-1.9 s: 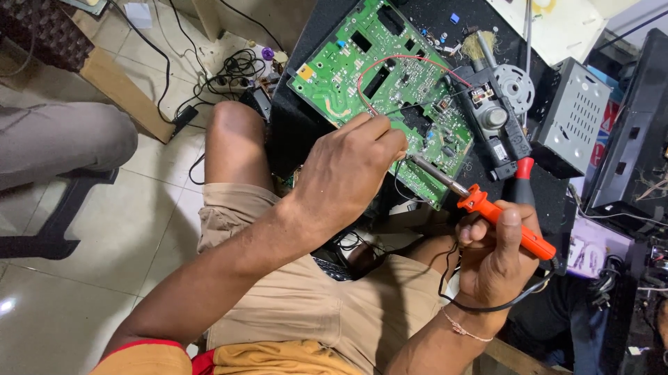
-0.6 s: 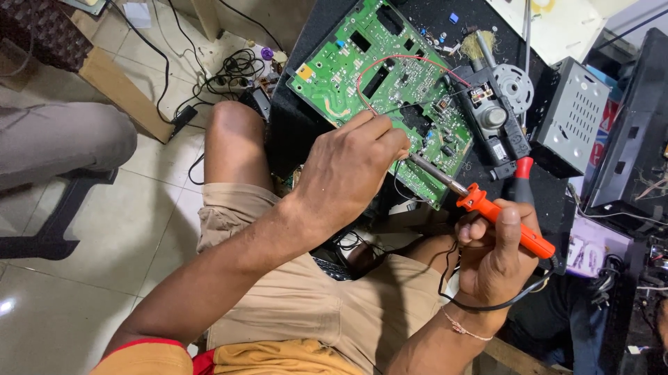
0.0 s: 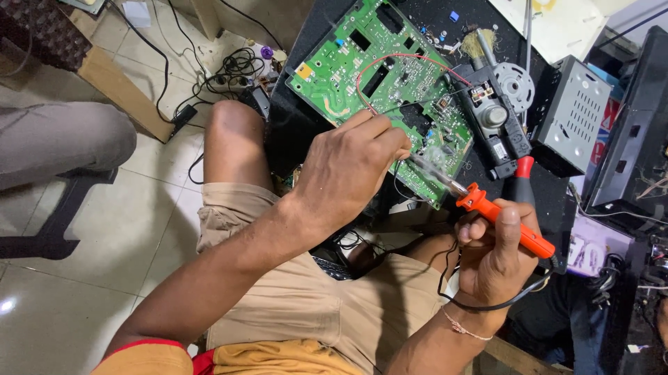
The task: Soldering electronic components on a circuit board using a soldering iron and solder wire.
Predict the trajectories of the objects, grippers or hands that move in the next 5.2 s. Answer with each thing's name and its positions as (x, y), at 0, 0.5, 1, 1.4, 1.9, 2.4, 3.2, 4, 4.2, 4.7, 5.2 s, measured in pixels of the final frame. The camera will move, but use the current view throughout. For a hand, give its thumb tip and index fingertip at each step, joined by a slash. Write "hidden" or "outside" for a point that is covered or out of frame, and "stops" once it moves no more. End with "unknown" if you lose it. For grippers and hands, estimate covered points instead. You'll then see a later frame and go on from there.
left hand: (400, 149)/(398, 151) (399, 150)/(397, 151) (403, 150)/(400, 150) (401, 149)/(400, 148) (403, 152)/(400, 150) (396, 146)/(403, 137) (397, 147)/(403, 141) stops

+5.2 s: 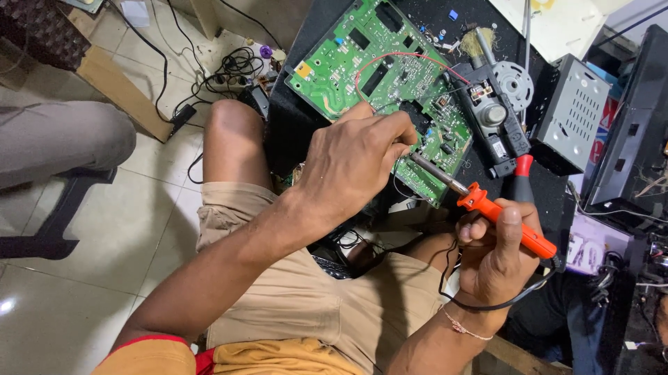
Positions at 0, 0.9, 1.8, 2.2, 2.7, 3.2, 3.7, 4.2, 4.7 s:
solder wire: (409, 149) (412, 148) (396, 144) (394, 143) stops
left hand: (402, 147)/(404, 142) (403, 148)/(404, 143) (386, 148)/(385, 141) stops

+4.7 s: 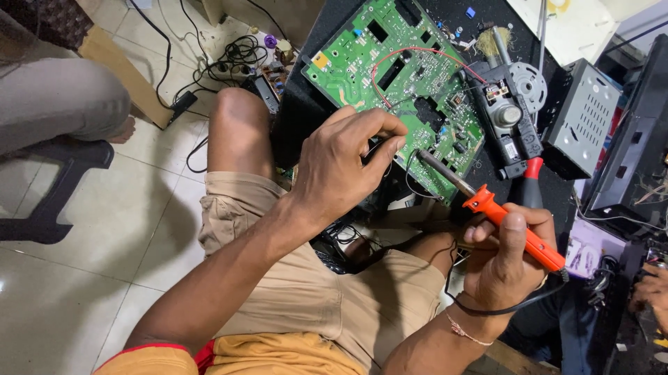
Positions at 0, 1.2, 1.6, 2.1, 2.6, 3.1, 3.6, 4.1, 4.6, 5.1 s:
orange soldering iron: (482, 202) (488, 202) (486, 201) (483, 201) (482, 201) (507, 204) (591, 225) (577, 229) (629, 232) (651, 229)
solder wire: (405, 139) (407, 137) (408, 138) (408, 137) (410, 137) (414, 145) (405, 222) (410, 229) (374, 231) (363, 242)
left hand: (395, 143)/(396, 138) (397, 142)/(398, 137) (401, 141)/(400, 135) (400, 142)/(400, 134) (402, 141)/(401, 135) (404, 148)/(410, 143) (402, 223)/(411, 217) (407, 231)/(410, 225) (368, 231)/(377, 230) (362, 241)/(363, 246)
right hand: (518, 214)/(514, 217) (523, 215)/(519, 217) (523, 215)/(517, 217) (519, 215)/(515, 215) (516, 214)/(513, 213) (542, 221)/(539, 223) (637, 256)/(624, 246) (623, 253)/(610, 248) outside/(652, 254) outside/(663, 257)

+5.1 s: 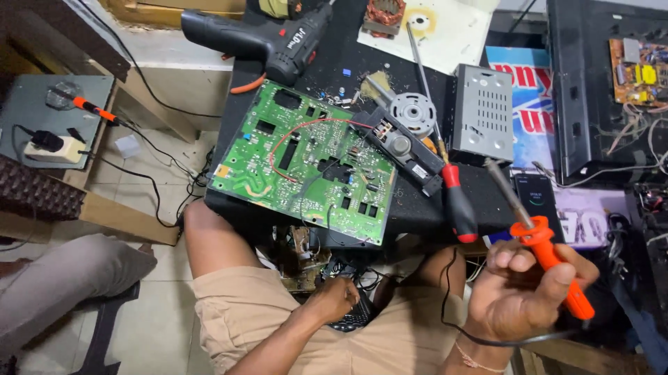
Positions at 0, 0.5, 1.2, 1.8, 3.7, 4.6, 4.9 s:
orange soldering iron: (534, 235) (640, 248) outside (554, 111) (463, 29) (469, 30) (469, 30)
solder wire: (352, 299) (349, 303) hidden hidden hidden (377, 285) (366, 278)
left hand: (349, 299)/(353, 302) (346, 307)/(351, 311) (345, 311)/(348, 314) (340, 310)/(343, 316) (346, 309)/(348, 314) (371, 288)/(375, 281) (367, 282)/(368, 268)
right hand: (572, 272)/(563, 256) (599, 263)/(664, 238) (633, 145)/outside (551, 129)/(568, 112) (493, 52)/(497, 29) (393, 283)/(400, 270) (375, 286)/(370, 276)

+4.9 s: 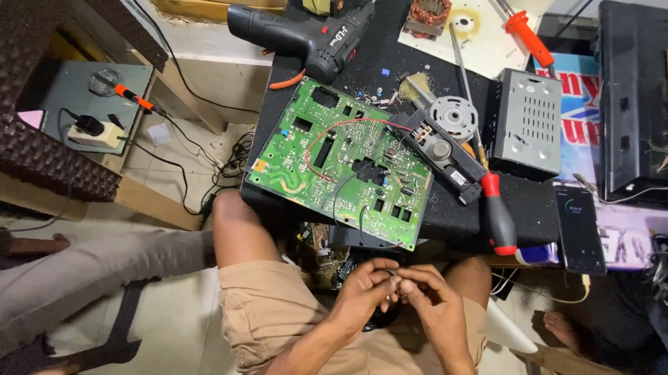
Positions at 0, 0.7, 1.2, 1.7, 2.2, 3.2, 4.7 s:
short black wire: (362, 229) (362, 229) (357, 231) (358, 235) (355, 232) (354, 231) (383, 236)
left hand: (396, 281)/(396, 268) (381, 309)/(376, 290) (357, 217)/(362, 203) (365, 208)/(355, 200) (364, 202)/(353, 206) (365, 209)/(365, 205) (377, 230)/(379, 225)
right hand: (404, 286)/(399, 276) (394, 281)/(396, 275) (394, 275)/(396, 270) stops

